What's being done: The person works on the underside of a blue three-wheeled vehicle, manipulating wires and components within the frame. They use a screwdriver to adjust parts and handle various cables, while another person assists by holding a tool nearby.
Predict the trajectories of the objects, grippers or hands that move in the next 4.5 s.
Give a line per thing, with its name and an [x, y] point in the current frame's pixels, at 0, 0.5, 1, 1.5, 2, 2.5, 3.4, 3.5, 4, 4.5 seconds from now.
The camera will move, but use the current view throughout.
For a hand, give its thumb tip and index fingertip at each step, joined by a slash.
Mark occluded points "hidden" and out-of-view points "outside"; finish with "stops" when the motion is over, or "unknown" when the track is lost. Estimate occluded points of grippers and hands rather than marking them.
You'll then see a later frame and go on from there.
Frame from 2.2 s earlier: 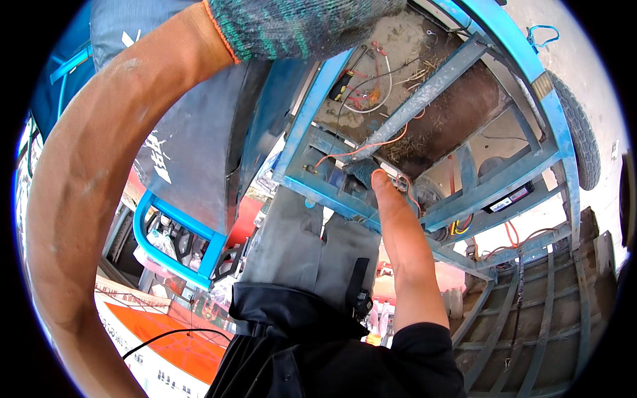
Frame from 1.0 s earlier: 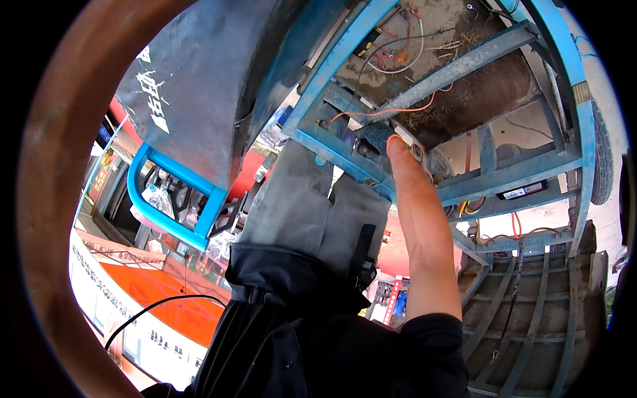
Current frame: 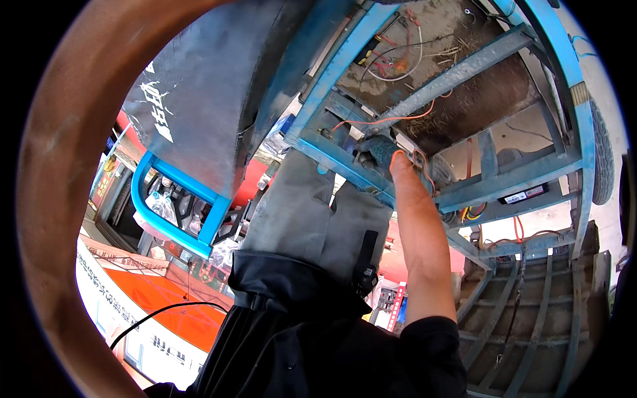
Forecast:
right hand: [347, 143]/[356, 150] [349, 143]/[357, 145] [348, 143]/[360, 142] [351, 148]/[357, 150] [345, 146]/[356, 147] [350, 138]/[358, 137] [347, 147]/[357, 149] [350, 149]/[357, 154] [351, 143]/[357, 144] [354, 146]/[359, 150]

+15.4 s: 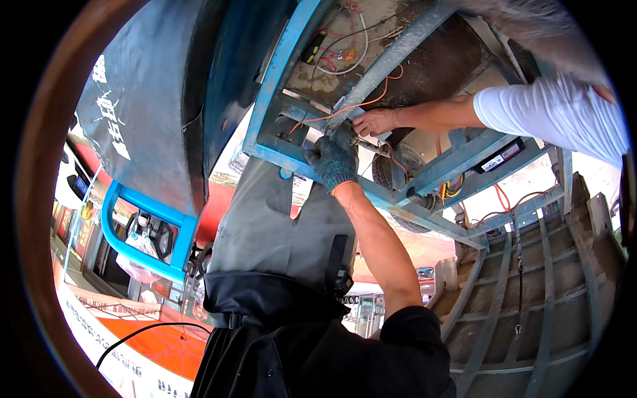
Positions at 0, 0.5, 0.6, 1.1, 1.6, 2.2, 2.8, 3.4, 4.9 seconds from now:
right hand: [311, 154]/[320, 148] [316, 152]/[323, 145] [316, 153]/[323, 146] [314, 151]/[324, 144] [313, 152]/[324, 141] [316, 152]/[325, 142] [320, 147]/[325, 141] [324, 144]/[332, 137] [315, 156]/[328, 157]

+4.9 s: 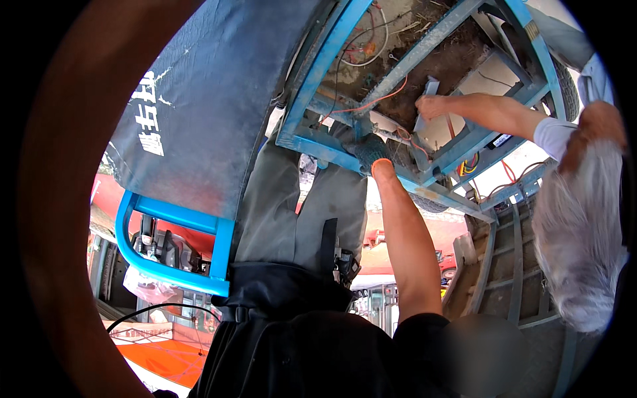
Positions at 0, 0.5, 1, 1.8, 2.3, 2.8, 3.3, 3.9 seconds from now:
bunch of white, red and black cables: [370, 52] [370, 52] [370, 52] [360, 51] [360, 29] hidden hidden hidden
right hand: [345, 145]/[354, 147] [346, 142]/[354, 152] [347, 56]/[367, 55] [366, 34]/[374, 36] [327, 36]/[338, 34] [325, 43]/[333, 42] [335, 43]/[344, 38] [337, 40]/[348, 38]

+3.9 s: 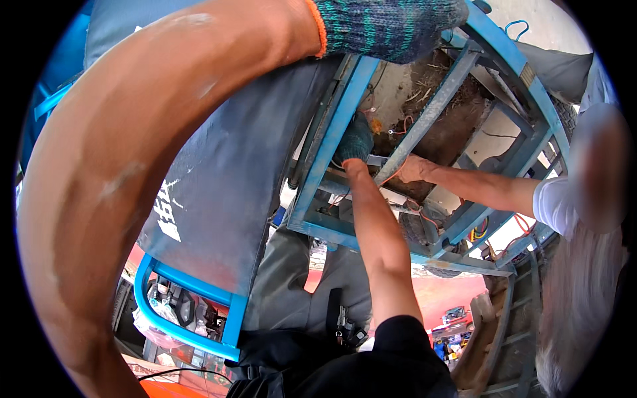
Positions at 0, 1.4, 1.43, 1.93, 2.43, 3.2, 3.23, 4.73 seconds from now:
black and yellow screwdriver: hidden [341, 286] [342, 285] [377, 291] [405, 295] [364, 325] [361, 327] [146, 250]
bunch of white, red and black cables: hidden [344, 291] [346, 291] [384, 283] [435, 302] [396, 337] [394, 339] [128, 380]
short red cable with ring terminals: hidden [366, 168] [366, 168] [350, 123] [402, 211] [379, 320] [376, 321] [134, 268]
left hand: [427, 18]/[420, 10] [312, 267]/[313, 258] [314, 261]/[316, 252] [333, 129]/[330, 116] [372, 225]/[376, 213] [335, 318]/[336, 302] [331, 316]/[333, 303] [173, 264]/[137, 234]
right hand: [340, 120]/[351, 117] [324, 283]/[325, 276] [326, 282]/[327, 275] [359, 291]/[361, 282] [397, 289]/[402, 271] [345, 321]/[353, 308] [342, 323]/[350, 312] [199, 258]/[182, 247]

